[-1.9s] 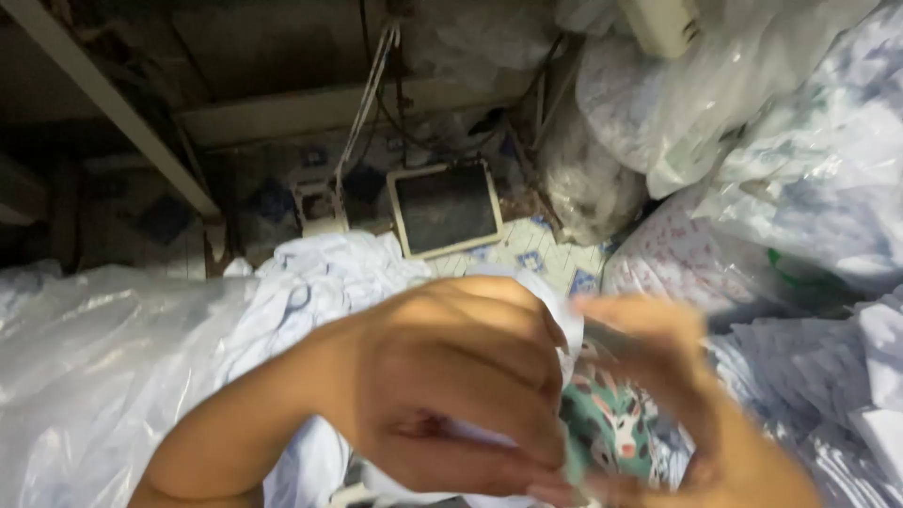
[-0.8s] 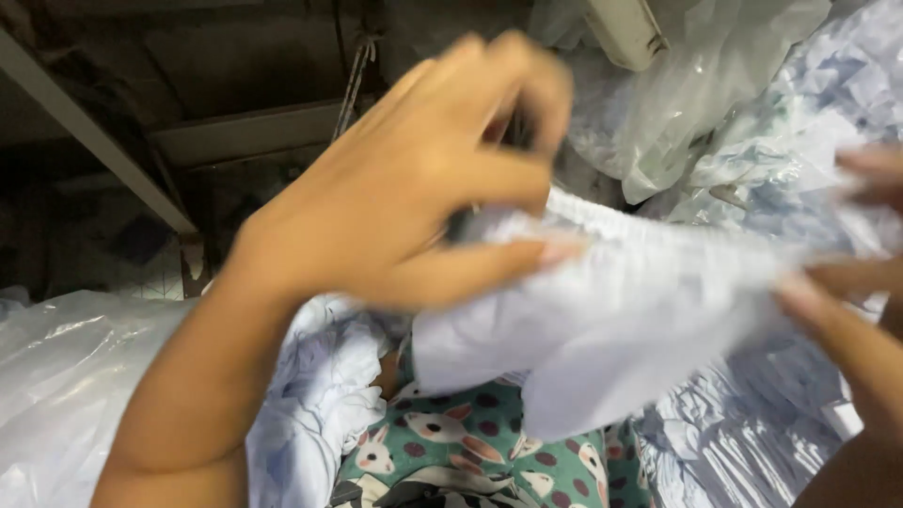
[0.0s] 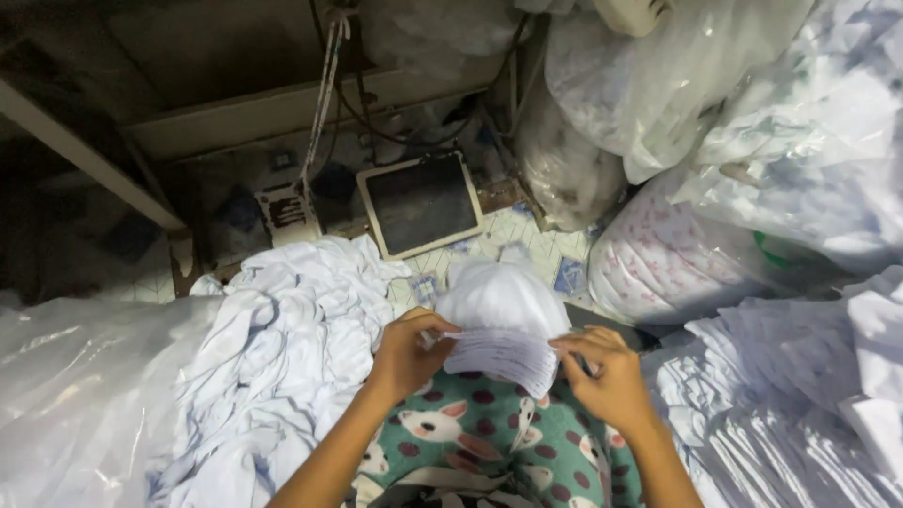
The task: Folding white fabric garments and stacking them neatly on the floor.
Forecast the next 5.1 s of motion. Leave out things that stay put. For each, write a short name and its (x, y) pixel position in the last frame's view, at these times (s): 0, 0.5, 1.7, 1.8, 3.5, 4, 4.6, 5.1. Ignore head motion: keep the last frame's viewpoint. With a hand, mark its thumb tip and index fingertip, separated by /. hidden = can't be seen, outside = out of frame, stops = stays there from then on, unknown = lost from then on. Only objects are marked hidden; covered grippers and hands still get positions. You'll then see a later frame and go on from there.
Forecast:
small white pants: hidden hidden (244, 454) outside hidden (631, 219) (484, 302) (478, 299)
left hand: (450, 341)/(457, 331) (289, 327)/(269, 313) (374, 327)/(381, 292) (351, 344)/(355, 316) (463, 397)/(451, 396) (517, 118)/(521, 77) (447, 325)/(453, 317) (309, 321)/(294, 315)
right hand: (564, 356)/(552, 341) (563, 355)/(553, 337) (341, 417)/(339, 391) (339, 401)/(344, 396) (746, 424)/(739, 389) (831, 112)/(842, 113) (560, 347)/(551, 330) (567, 346)/(565, 327)

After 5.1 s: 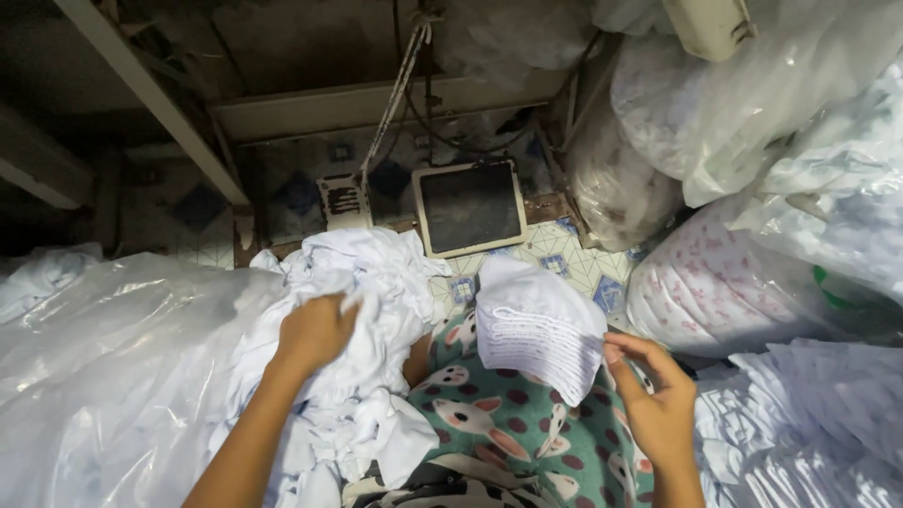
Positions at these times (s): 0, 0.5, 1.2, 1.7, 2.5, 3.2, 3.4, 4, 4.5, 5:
small white pants: (346, 303) (371, 337) (506, 432) (505, 453) (588, 470) (760, 121) (605, 214) (571, 297) stops
small white pants: hidden hidden hidden hidden hidden hidden hidden (416, 387) (479, 361) (506, 407)
left hand: (353, 307)/(338, 300) (278, 336)/(323, 295) (409, 412)/(434, 398) (475, 398)/(474, 389) (520, 418)/(489, 406) unknown
right hand: (608, 358)/(607, 339) (442, 382)/(456, 293) (602, 439)/(568, 417) (511, 415)/(499, 381) (639, 466)/(675, 460) outside (669, 285)/(677, 267) (618, 366)/(628, 339) (511, 381)/(519, 298) (467, 435)/(534, 331)

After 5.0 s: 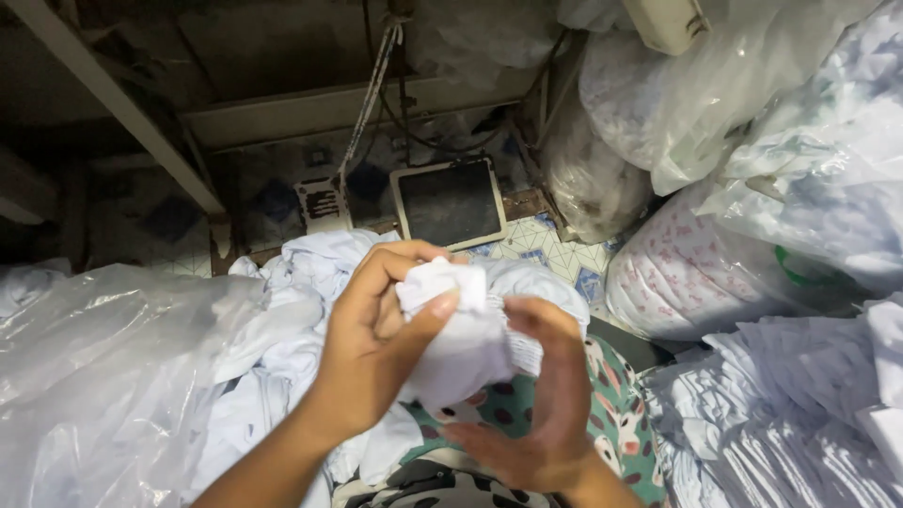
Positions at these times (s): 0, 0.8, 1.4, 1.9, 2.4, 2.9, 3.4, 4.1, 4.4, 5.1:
small white pants: (454, 332) (582, 408) (658, 156) (526, 284) (517, 276) (517, 276) (517, 276) (517, 276) hidden hidden
small white pants: hidden hidden hidden hidden hidden (416, 329) (436, 335) (530, 384) (571, 399) (681, 165)
left hand: (447, 319)/(436, 299) (418, 370)/(383, 390) (564, 24)/(544, 11) (473, 306)/(479, 295) (427, 335)/(437, 312) (396, 359)/(380, 358) (316, 296)/(333, 271) (486, 378)/(514, 346) (492, 421)/(441, 388) (594, 100)/(600, 62)
right hand: (451, 420)/(509, 315) (753, 462)/(748, 425) (818, 123)/(814, 85) (576, 333)/(572, 307) (583, 348)/(576, 318) (489, 358)/(496, 294) (527, 346)/(529, 323) (557, 384)/(565, 344) (698, 413)/(697, 407) unknown

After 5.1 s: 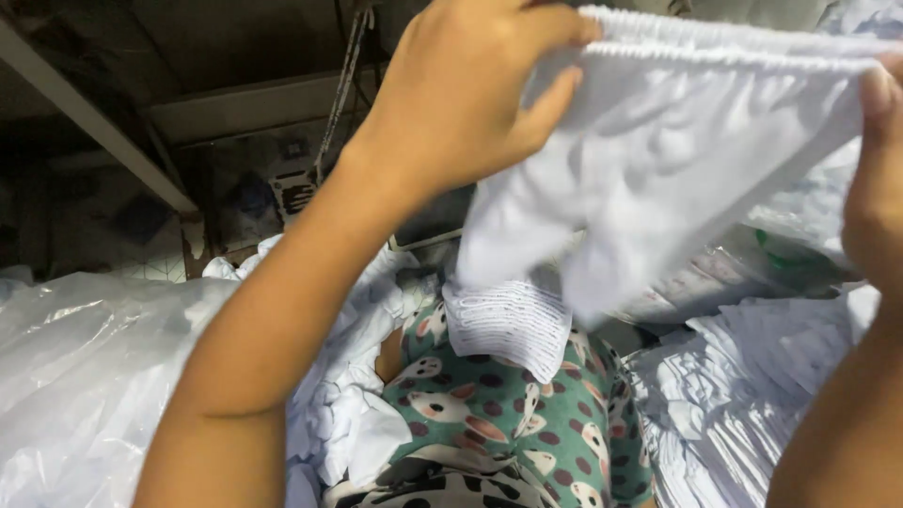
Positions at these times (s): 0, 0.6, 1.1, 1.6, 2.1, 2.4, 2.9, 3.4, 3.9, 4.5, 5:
small white pants: (656, 155) (503, 277) stops
small white pants: hidden hidden hidden hidden hidden hidden hidden (320, 276) (442, 309) (447, 368) (478, 388)
left hand: (568, 90)/(572, 50) (460, 297)/(465, 290) (526, 285)/(521, 284) (526, 296)/(522, 293) (524, 295)/(519, 296) (524, 292)/(519, 298) (501, 291)/(503, 282) (315, 271)/(309, 260) (380, 314)/(368, 306) (375, 366)/(395, 352) (407, 376)/(420, 371)

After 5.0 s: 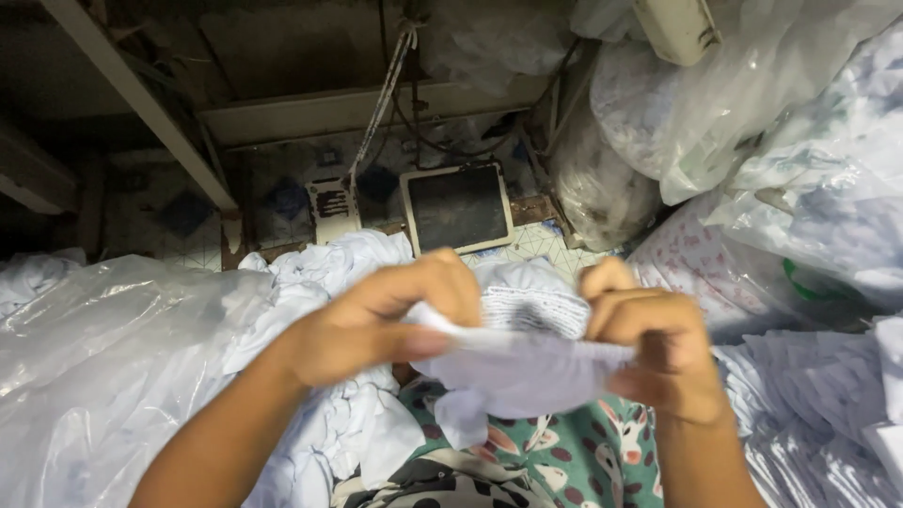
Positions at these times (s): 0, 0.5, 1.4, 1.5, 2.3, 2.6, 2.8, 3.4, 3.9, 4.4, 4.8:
small white pants: (511, 370) (572, 400) (545, 207) (528, 258) hidden hidden hidden hidden hidden hidden hidden
small white pants: hidden hidden hidden hidden hidden hidden hidden (328, 274) (303, 230) (346, 316) (468, 332)
left hand: (448, 350)/(459, 348) (433, 466)/(434, 454) (500, 238)/(496, 230) (486, 284)/(483, 279) (516, 351)/(523, 290) (516, 346)/(521, 320) (500, 403)/(511, 358) (322, 273)/(315, 273) (228, 211)/(249, 182) (167, 342)/(191, 290) (425, 331)/(439, 310)
right hand: (616, 392)/(616, 377) (686, 382)/(673, 377) (619, 252)/(620, 250) (586, 299)/(584, 293) (536, 357)/(543, 289) (554, 354)/(552, 312) (545, 405)/(536, 354) (546, 386)/(560, 343) (460, 299)/(468, 263) (466, 281)/(459, 256) (500, 357)/(511, 315)

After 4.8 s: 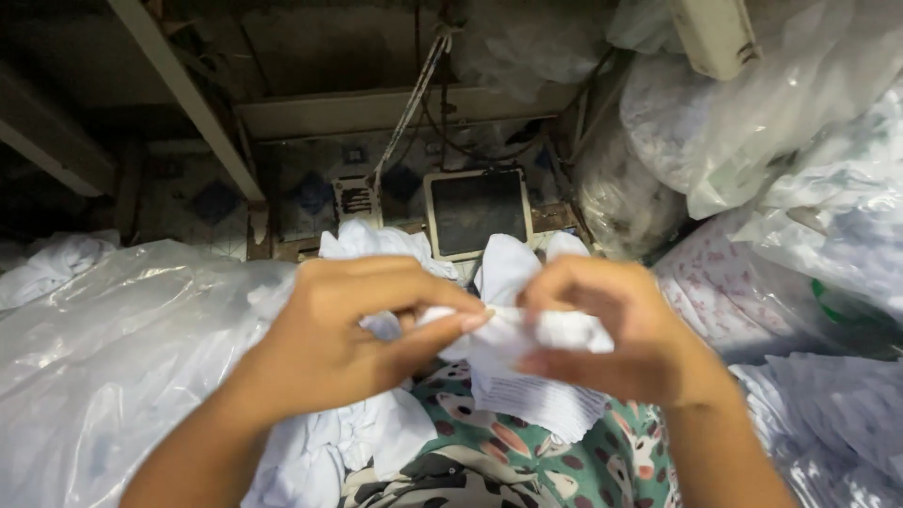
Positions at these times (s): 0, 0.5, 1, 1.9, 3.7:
stack of white pants: (536, 360) (536, 360) (536, 360) (536, 360) (587, 350)
small white pants: (501, 336) (535, 374) (610, 232) (544, 309) hidden
left hand: (460, 332)/(476, 312) (468, 352)/(484, 336) (507, 167)/(461, 137) (491, 356)/(498, 350) (544, 387)/(562, 352)
right hand: (530, 362)/(544, 321) (679, 411)/(698, 383) (819, 226)/(833, 205) (603, 394)/(595, 381) (564, 461)/(539, 436)

